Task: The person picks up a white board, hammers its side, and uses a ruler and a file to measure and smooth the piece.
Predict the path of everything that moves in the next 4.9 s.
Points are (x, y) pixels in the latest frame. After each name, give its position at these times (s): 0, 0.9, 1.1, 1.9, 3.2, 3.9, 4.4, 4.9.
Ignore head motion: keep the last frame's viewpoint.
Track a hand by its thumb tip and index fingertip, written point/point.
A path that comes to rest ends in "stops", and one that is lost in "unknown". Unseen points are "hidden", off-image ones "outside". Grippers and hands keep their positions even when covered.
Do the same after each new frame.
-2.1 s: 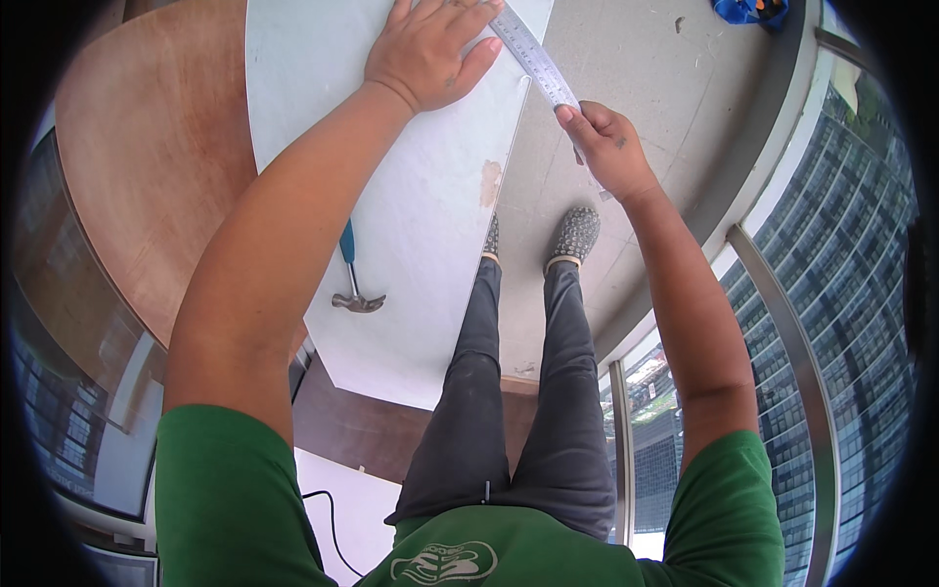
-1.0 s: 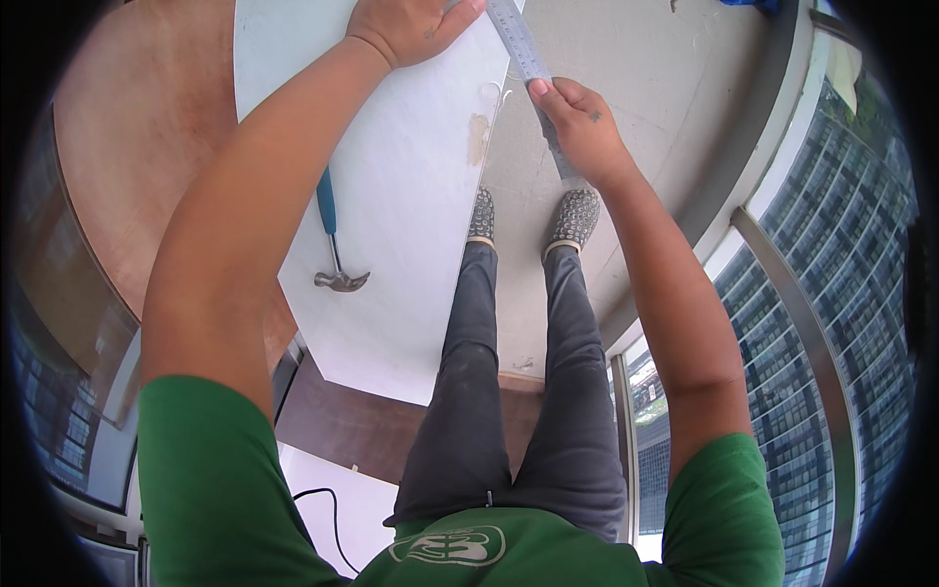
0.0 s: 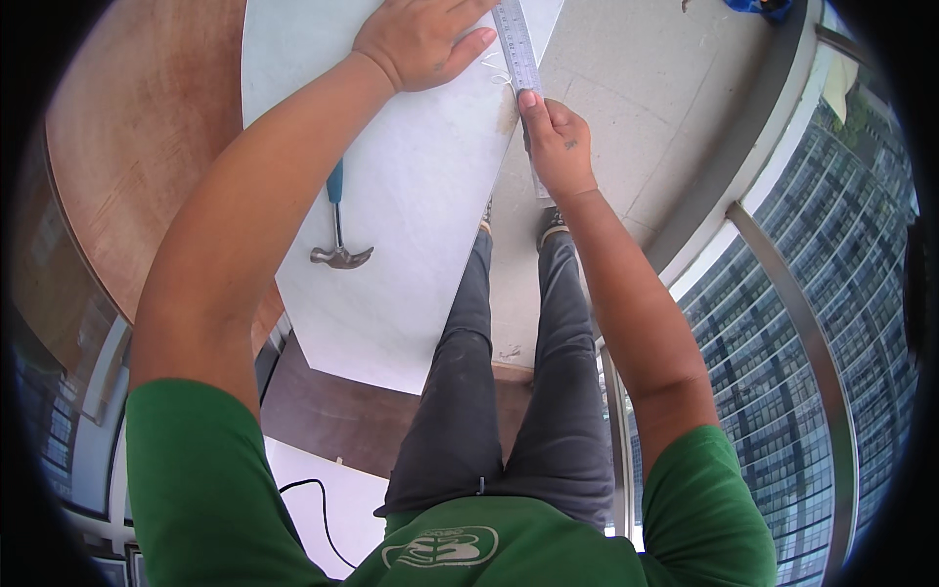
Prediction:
steel ruler: (522, 70) (523, 120) (506, 121) (498, 155) (471, 194) (503, 229) (496, 237) (471, 245)
left hand: (485, 34)/outside (458, 75)/(487, 36) (454, 72)/(483, 31) (446, 142)/(473, 98) (442, 183)/(451, 139) (454, 219)/(458, 179) (446, 223)/(453, 185) (441, 223)/(444, 187)
right hand: (522, 92)/(524, 134) (525, 139)/(538, 171) (507, 140)/(516, 171) (511, 190)/(530, 215) (476, 221)/(480, 237) (503, 242)/(516, 256) (492, 247)/(502, 263) (469, 252)/(473, 263)

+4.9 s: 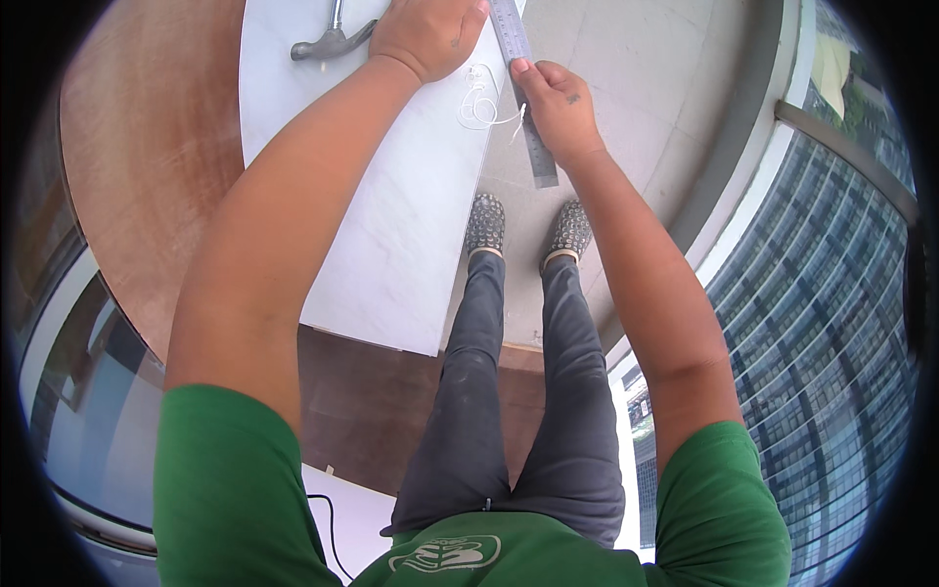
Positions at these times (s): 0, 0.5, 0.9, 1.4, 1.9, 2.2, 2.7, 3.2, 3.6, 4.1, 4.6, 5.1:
steel ruler: (518, 59) (529, 114) (532, 102) (512, 108) (521, 105) (500, 114) (501, 142) (513, 165) (514, 156) (481, 163) (502, 194) (474, 198)
left hand: (480, 5)/outside (447, 72)/(467, 31) unknown
right hand: (516, 63)/(519, 95) (535, 131)/(551, 172) (537, 114)/(546, 146) (509, 124)/(525, 165) (524, 123)/(540, 162) (502, 133)/(510, 173) (506, 164)/(520, 199) (517, 191)/(533, 223) (524, 180)/(536, 220) (483, 182)/(480, 222) (516, 222)/(533, 256) (477, 229)/(480, 262)

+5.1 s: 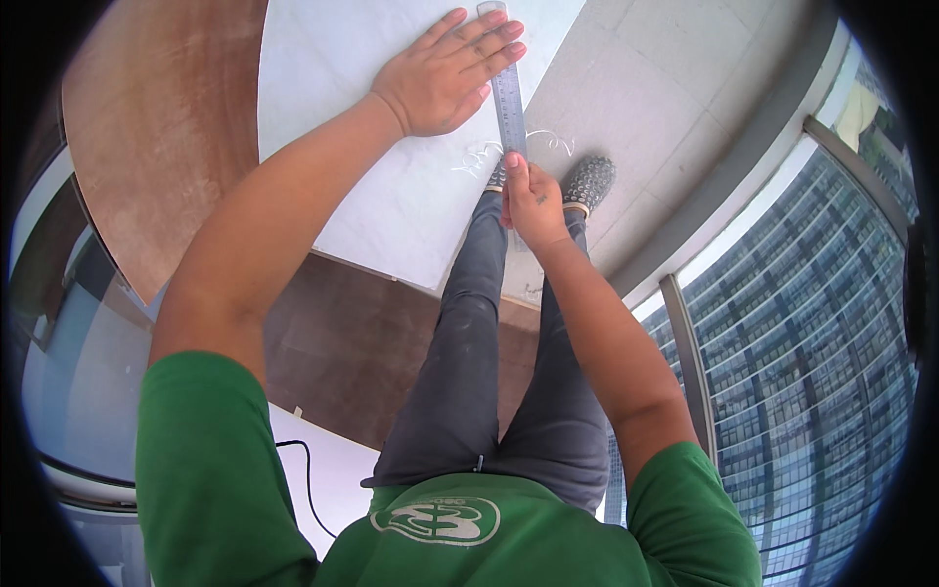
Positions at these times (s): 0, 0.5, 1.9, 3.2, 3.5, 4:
steel ruler: (511, 120) (608, 168) (559, 221) (490, 160) (490, 168) (493, 191)
left hand: (484, 80)/(531, 48) (491, 174)/(514, 136) (484, 154)/(483, 134) (454, 124)/(478, 78) (453, 126)/(474, 79) (434, 173)/(458, 128)
right hand: (509, 153)/(504, 191) (612, 200)/(590, 233) (565, 251)/(559, 275) (487, 186)/(488, 219) (488, 190)/(497, 224) (493, 221)/(508, 250)

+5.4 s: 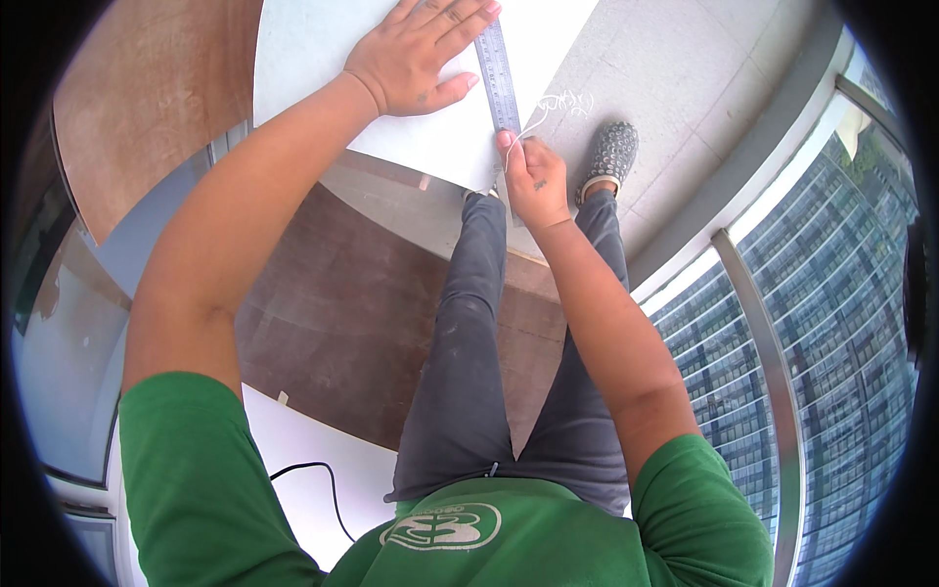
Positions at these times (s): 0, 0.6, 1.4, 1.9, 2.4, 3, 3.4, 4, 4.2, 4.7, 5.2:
steel ruler: (502, 100) (500, 128) (487, 130) (480, 128) (587, 121) (782, 258) (863, 236) hidden hidden hidden hidden
left hand: (470, 78)/(492, 4) (458, 129)/(497, 62) (442, 170)/(485, 88) (446, 169)/(484, 83) (505, 163)/(522, 102) (526, 415)/(511, 369) (461, 383)/(431, 330) (427, 164)/(421, 148) unknown
right hand: (502, 137)/(507, 167) (504, 164)/(515, 190) (488, 165)/(499, 194) (479, 162)/(495, 196) (608, 195)/(633, 223) (765, 343)/(756, 358) (852, 256)/(836, 277) unknown

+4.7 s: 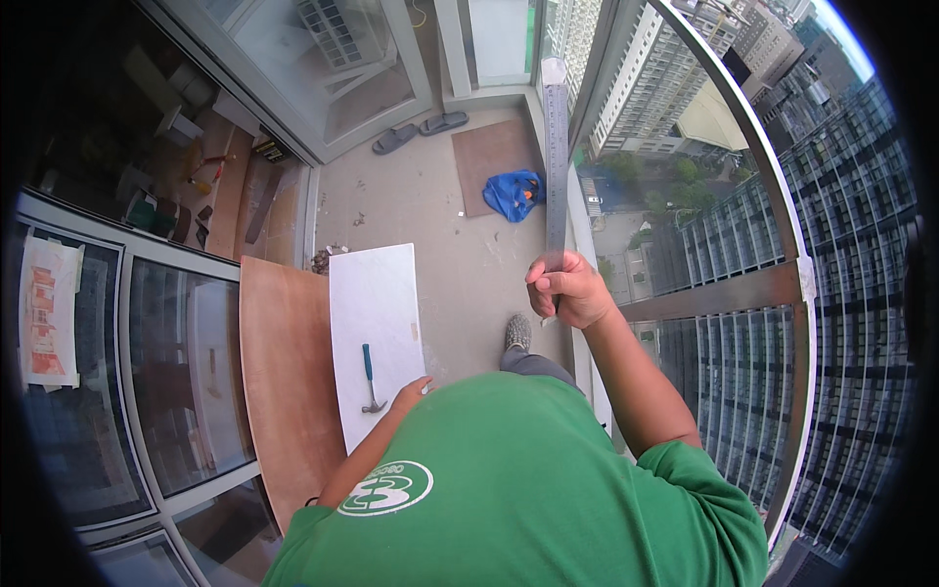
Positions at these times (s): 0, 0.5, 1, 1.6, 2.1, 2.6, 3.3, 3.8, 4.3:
steel ruler: (556, 191) (536, 79) (433, 14) (336, 22) (320, 50) (413, 108) (370, 103) (291, 142) (214, 200)
left hand: (434, 383)/(429, 375) (449, 272)/(455, 275) (416, 80)/(412, 74) (344, 56)/(341, 50) (356, 125)/(357, 141) (348, 192)/(366, 198) (328, 212)/(326, 231) (212, 195)/(214, 194) (95, 227)/(93, 234)
right hand: (542, 283)/(534, 277) (527, 166)/(520, 166) (432, 85)/(410, 80) (361, 63)/(345, 68) (356, 55)/(351, 63) (444, 104)/(455, 103) (388, 102)/(394, 100) (308, 129)/(309, 128) (230, 190)/(234, 187)

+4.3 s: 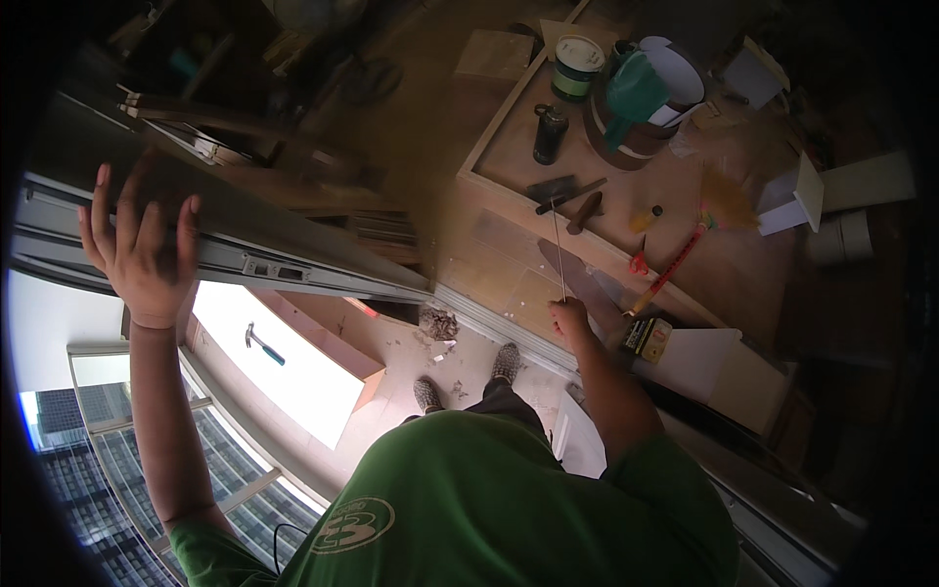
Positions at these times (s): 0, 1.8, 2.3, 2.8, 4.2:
steel ruler: (560, 261) (557, 180) (574, 286) (372, 419) (330, 364)
metal file with black handle: (572, 195) (560, 174) (594, 267) (376, 428) (310, 387)
right hand: (550, 302)/(551, 308) (556, 215)/(561, 219) (553, 340)/(550, 334) (402, 465)/(403, 456) (431, 403)/(439, 393)

